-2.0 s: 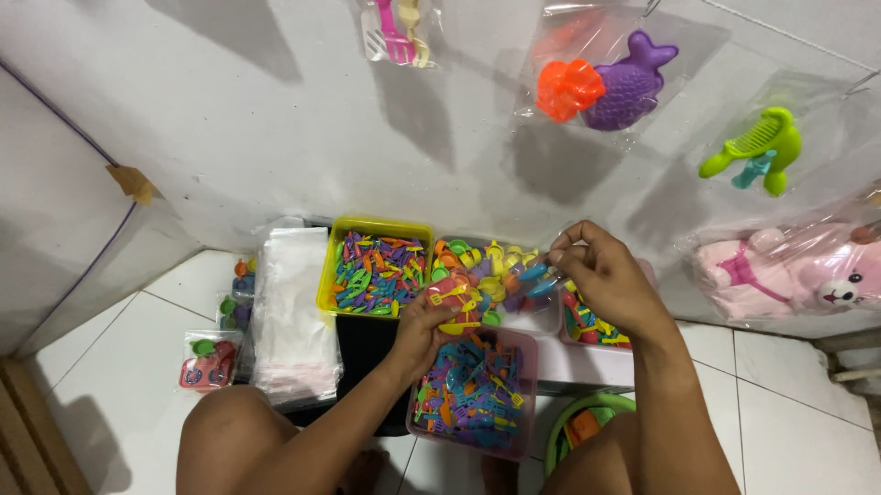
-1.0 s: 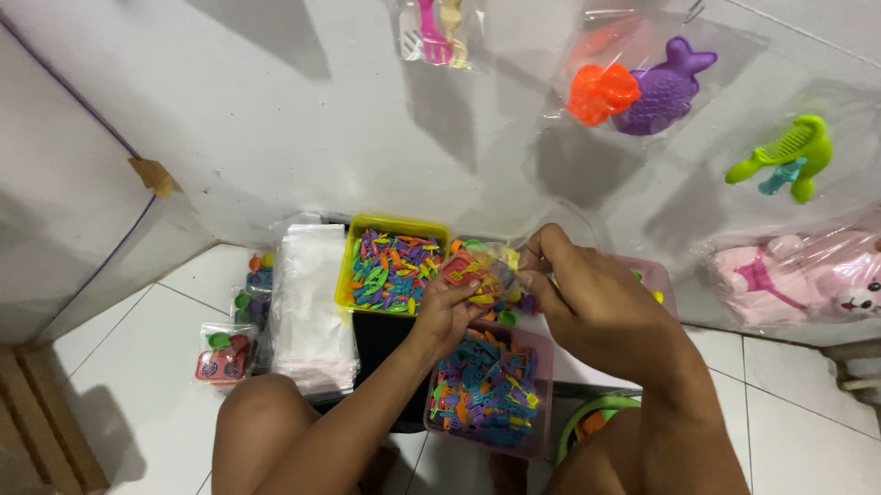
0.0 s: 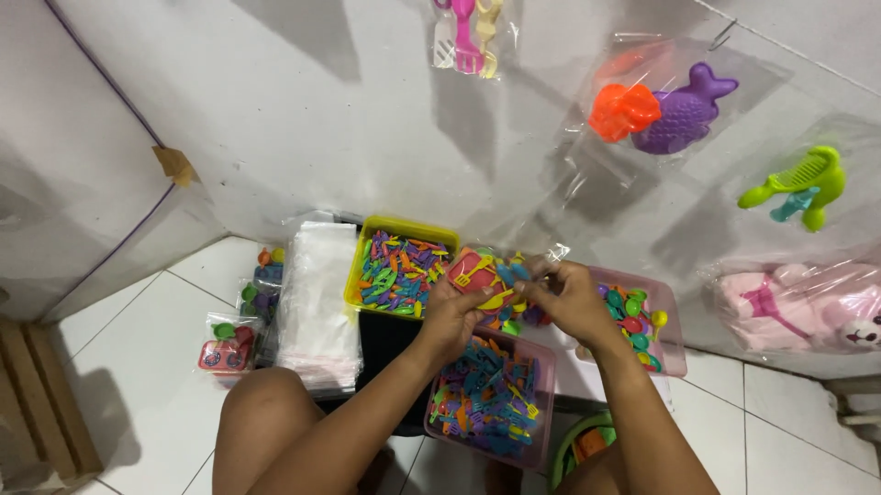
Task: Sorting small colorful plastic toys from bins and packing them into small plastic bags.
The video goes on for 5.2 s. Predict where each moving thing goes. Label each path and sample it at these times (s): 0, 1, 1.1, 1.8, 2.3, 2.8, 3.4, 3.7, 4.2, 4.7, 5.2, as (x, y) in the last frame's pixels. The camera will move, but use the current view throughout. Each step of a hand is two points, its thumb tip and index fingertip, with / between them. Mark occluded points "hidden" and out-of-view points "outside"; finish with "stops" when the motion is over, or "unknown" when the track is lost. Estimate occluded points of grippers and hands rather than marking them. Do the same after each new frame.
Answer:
clear plastic bag of small toys: (504, 272) (496, 269) (497, 268) (498, 270) (495, 271) (500, 275) (500, 271) (498, 270) (493, 271) (409, 211) (366, 189)
left hand: (494, 289)/(481, 261) (494, 294)/(479, 265) (493, 296)/(479, 265) (506, 304)/(480, 268) (505, 302)/(479, 267) (496, 282)/(487, 271) (492, 280)/(483, 272) (485, 278)/(476, 269) (475, 264)/(466, 256) (395, 208)/(391, 198) (340, 181)/(352, 177)
right hand: (521, 291)/(527, 282) (518, 279)/(520, 280) (513, 282)/(520, 280) (512, 287)/(524, 261) (511, 283)/(521, 273) (505, 284)/(516, 262) (506, 280)/(510, 268) (521, 263)/(512, 265) (543, 247)/(529, 243) (614, 207)/(596, 209) (439, 277)/(436, 270)

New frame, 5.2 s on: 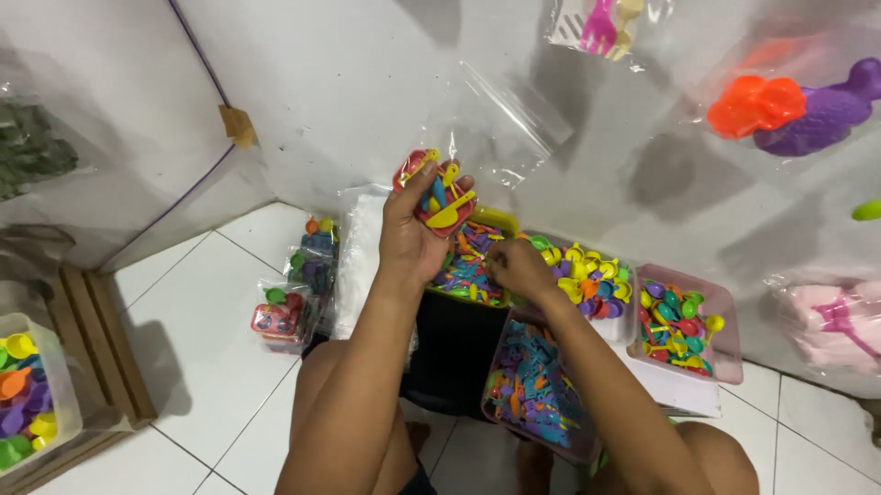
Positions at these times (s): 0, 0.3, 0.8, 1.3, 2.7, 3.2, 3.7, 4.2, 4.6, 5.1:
clear plastic bag of small toys: (452, 176) (440, 176) (489, 202) (531, 249) (582, 284) (590, 294) (591, 290) (576, 292) (557, 295) (571, 292)
small pink toy utensil: hidden hidden (494, 290) hidden (659, 254) (652, 260) (626, 265) hidden hidden hidden
left hand: (427, 166)/(436, 162) (422, 167)/(428, 162) (487, 192)/(486, 182) (535, 241)/(524, 229) (567, 278)/(559, 270) (574, 282)/(566, 275) (576, 284)/(568, 274) (569, 277)/(560, 267) (564, 264)/(554, 255) (555, 322)/(556, 299)
right hand: (493, 269)/(490, 262) (493, 265)/(488, 258) (510, 293)/(491, 282) (615, 239)/(583, 234) (664, 260)/(668, 258) (659, 264)/(668, 258) (633, 268)/(634, 262) (640, 261)/(684, 217) (568, 302)/(567, 288) (606, 273)/(604, 261)

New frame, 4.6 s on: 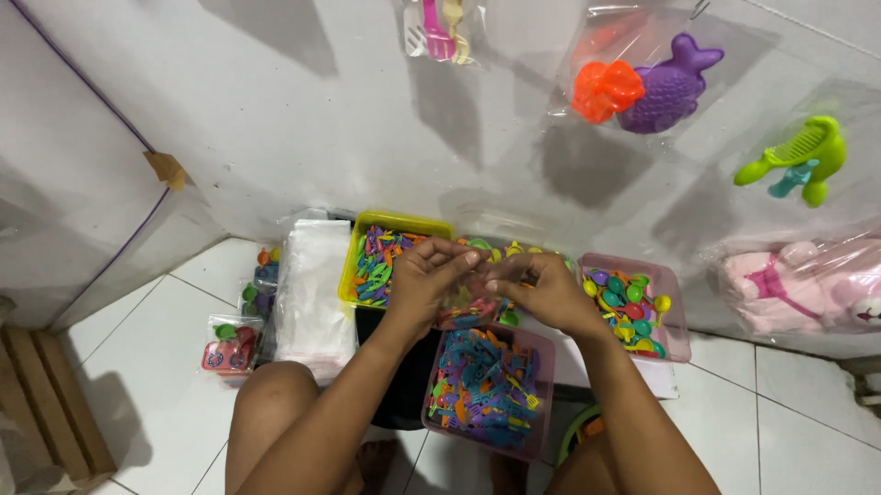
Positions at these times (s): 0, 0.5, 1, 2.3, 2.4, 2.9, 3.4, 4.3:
clear plastic bag of small toys: (478, 286) (493, 281) (491, 278) (480, 272) (477, 272) (478, 273) (483, 276) (494, 275)
left hand: (476, 255)/(469, 248) (484, 312)/(484, 290) (489, 304)/(488, 287) (487, 297)/(482, 284) (486, 296)/(481, 283) (486, 299)/(483, 285) (484, 293)/(485, 278) (484, 299)/(487, 264)
right hand: (491, 291)/(490, 277) (518, 258)/(518, 247) (504, 289)/(505, 283) (490, 285)/(488, 266) (490, 300)/(489, 285) (490, 292)/(493, 288) (499, 295)/(499, 281) (505, 276)/(504, 267)

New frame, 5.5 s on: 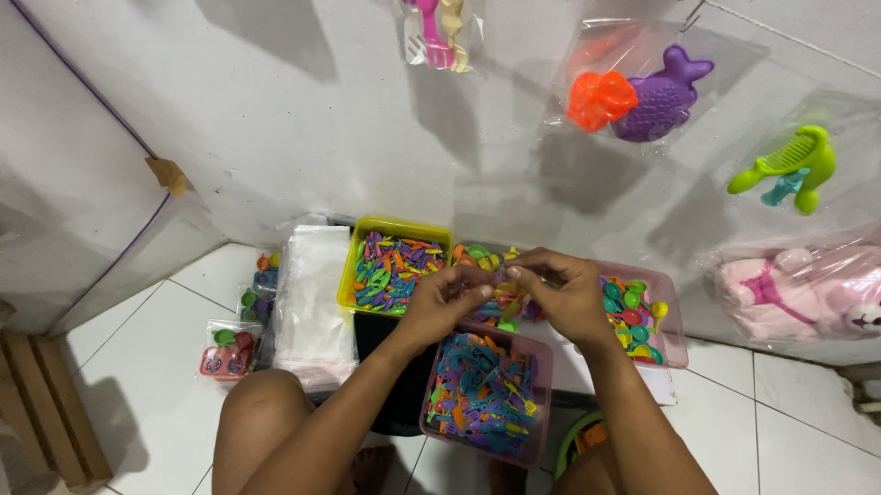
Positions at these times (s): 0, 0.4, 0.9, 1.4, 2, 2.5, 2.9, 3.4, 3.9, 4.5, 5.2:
clear plastic bag of small toys: (496, 289) (494, 289) (481, 277) (475, 271) (470, 268) (475, 271) (485, 278) (496, 282) (495, 281) (495, 278) (470, 254)
teal toy frying pan: hidden hidden hidden hidden hidden (608, 258) (608, 227) (586, 213) (553, 222) (553, 227) (550, 190)
left hand: (488, 293)/(490, 281) (479, 283)/(478, 272) (462, 267)/(464, 255) (455, 257)/(457, 247) (451, 256)/(452, 247) (457, 260)/(458, 252) (469, 268)/(471, 258) (487, 275)/(489, 264) (485, 271)/(488, 261) (485, 266)/(487, 257) (462, 262)/(469, 245)
right hand: (508, 274)/(507, 268) (518, 265)/(517, 257) (639, 240)/(644, 233) (657, 311)/(660, 307) (622, 305)/(617, 293) (621, 260)/(618, 250) (619, 223)/(627, 225) (589, 206)/(593, 203) (551, 217)/(553, 218) (553, 221)/(555, 222) (461, 255)/(572, 191)

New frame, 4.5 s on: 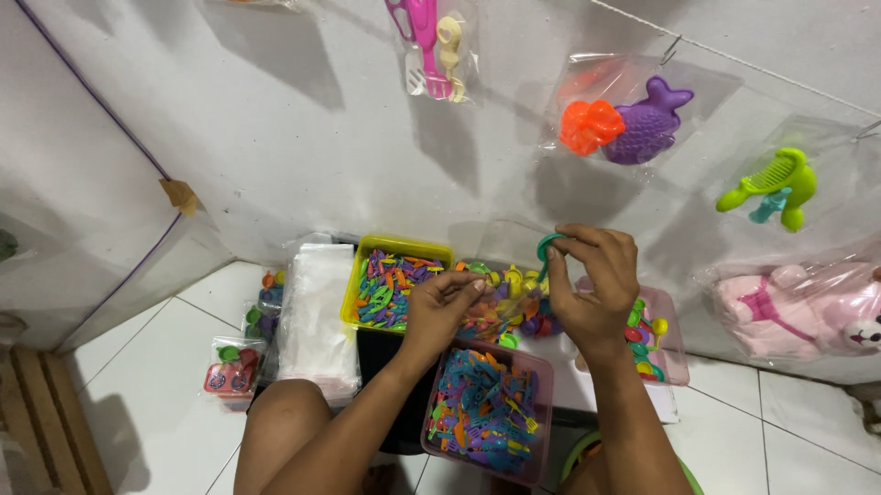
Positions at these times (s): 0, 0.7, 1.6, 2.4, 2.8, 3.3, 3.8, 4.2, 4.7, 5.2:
clear plastic bag of small toys: (496, 297) (471, 273) (486, 274) (477, 273) (487, 309) (481, 300) (483, 309) (488, 307) stops
teal toy frying pan: (549, 247) (546, 212) (588, 199) (527, 208) (548, 211) (581, 209) (536, 237) (536, 242) (530, 259) (527, 262)
left hand: (485, 285)/(488, 276) (464, 281)/(470, 265) (471, 272)/(471, 262) (487, 295)/(478, 259) (478, 287)/(475, 252) (473, 274)/(470, 268) (485, 286)/(477, 277) (485, 287)/(479, 277) stops
right hand: (550, 242)/(551, 243) (463, 274)/(566, 214) (556, 231)/(608, 191) (489, 257)/(550, 203) (511, 273)/(559, 203) (545, 257)/(597, 200) (536, 262)/(541, 227) (526, 264)/(542, 233) (538, 260)/(539, 255) (542, 258)/(541, 252)

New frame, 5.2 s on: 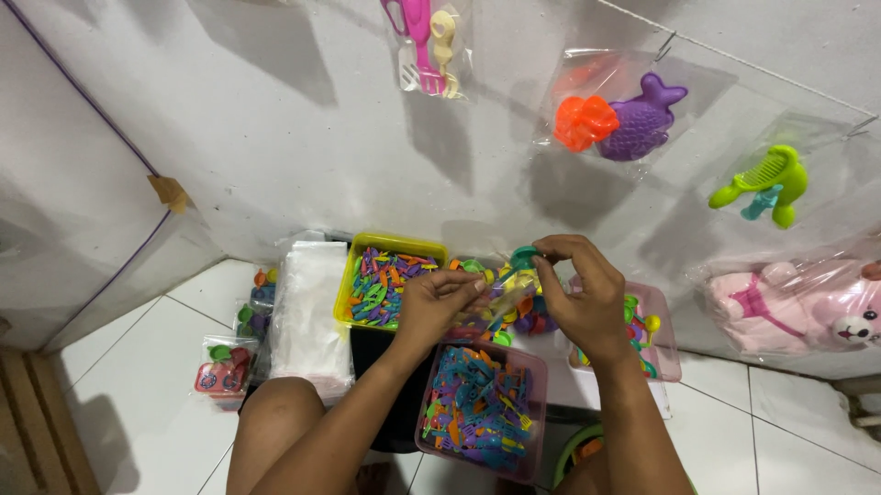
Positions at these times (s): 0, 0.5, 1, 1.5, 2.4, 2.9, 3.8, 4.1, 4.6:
clear plastic bag of small toys: (485, 302) (485, 301) (486, 295) (486, 295) (496, 291) (485, 288) (466, 278) stops
teal toy frying pan: (522, 260) (509, 267) (504, 257) (501, 295) (513, 304) (468, 310) (464, 298) (466, 298) (461, 304)
left hand: (482, 284)/(479, 277) (486, 282)/(482, 272) (475, 273)/(474, 265) (479, 271)/(478, 264) (472, 269)/(475, 258) (462, 263)/(459, 252) (450, 256)/(447, 247) stops
right hand: (536, 255)/(536, 249) (515, 272)/(520, 258) (543, 253)/(540, 254) (518, 261)/(522, 263) (523, 281)/(529, 278) (619, 298)/(616, 294) (595, 316)/(596, 308) (597, 297)/(597, 289) (551, 296)/(547, 289)

